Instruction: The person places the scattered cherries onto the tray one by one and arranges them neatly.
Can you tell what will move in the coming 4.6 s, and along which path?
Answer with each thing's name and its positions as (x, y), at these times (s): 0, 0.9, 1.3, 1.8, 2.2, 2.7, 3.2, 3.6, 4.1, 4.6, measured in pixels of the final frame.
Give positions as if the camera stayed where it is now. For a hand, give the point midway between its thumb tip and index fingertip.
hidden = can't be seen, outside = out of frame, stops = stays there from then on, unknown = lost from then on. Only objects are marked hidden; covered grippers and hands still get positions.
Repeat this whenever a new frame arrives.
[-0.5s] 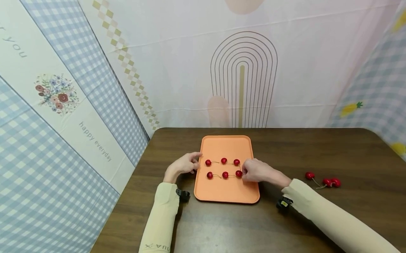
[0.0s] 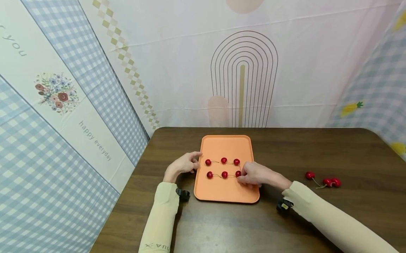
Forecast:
red cherry: (310, 176) (310, 176) (310, 176) (310, 176) (310, 176) (310, 176) (310, 175) (298, 170) (275, 165) (252, 167)
right hand: (243, 182) (258, 166) (277, 162) (299, 167) (312, 177) (318, 181) (319, 181) (307, 177) (284, 171) (260, 172)

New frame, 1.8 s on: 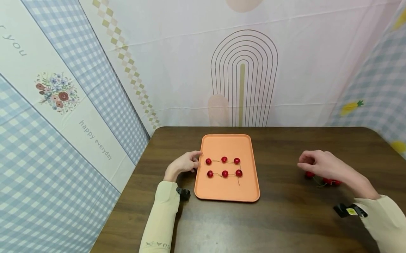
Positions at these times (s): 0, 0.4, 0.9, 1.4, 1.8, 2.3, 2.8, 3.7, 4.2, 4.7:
red cherry: (309, 174) (309, 174) (310, 174) (311, 174) (298, 169) (275, 164) (252, 166) (217, 183) (209, 187) (209, 188)
right hand: (299, 166) (312, 176) (318, 179) (319, 180) (307, 176) (284, 169) (261, 171) (226, 185) (218, 189) (220, 188)

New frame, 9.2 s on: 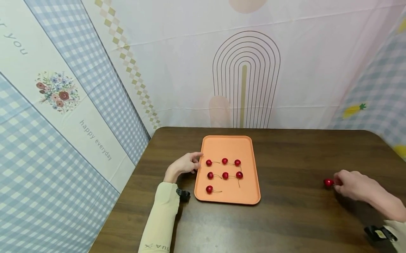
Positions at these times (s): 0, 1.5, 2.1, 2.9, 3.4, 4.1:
red cherry: (329, 183) (248, 173) (230, 186) (224, 189) (222, 191) (222, 191)
right hand: (336, 188) (256, 177) (238, 189) (232, 193) (234, 193) (255, 184)

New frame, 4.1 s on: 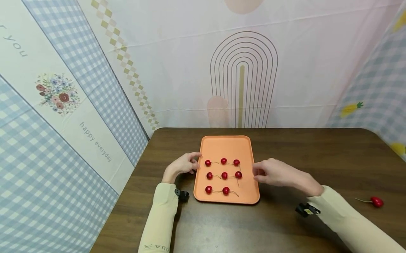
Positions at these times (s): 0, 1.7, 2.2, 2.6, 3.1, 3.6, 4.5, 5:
red cherry: (377, 202) hidden hidden hidden (319, 170) (297, 169) (255, 172) (241, 184)

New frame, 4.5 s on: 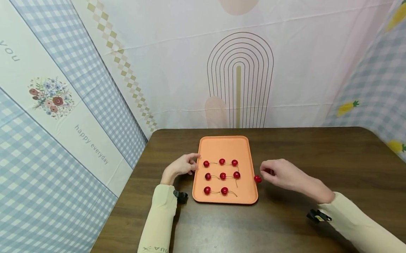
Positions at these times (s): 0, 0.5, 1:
red cherry: (258, 179) (244, 191) hidden
right hand: (263, 176) (252, 186) unknown

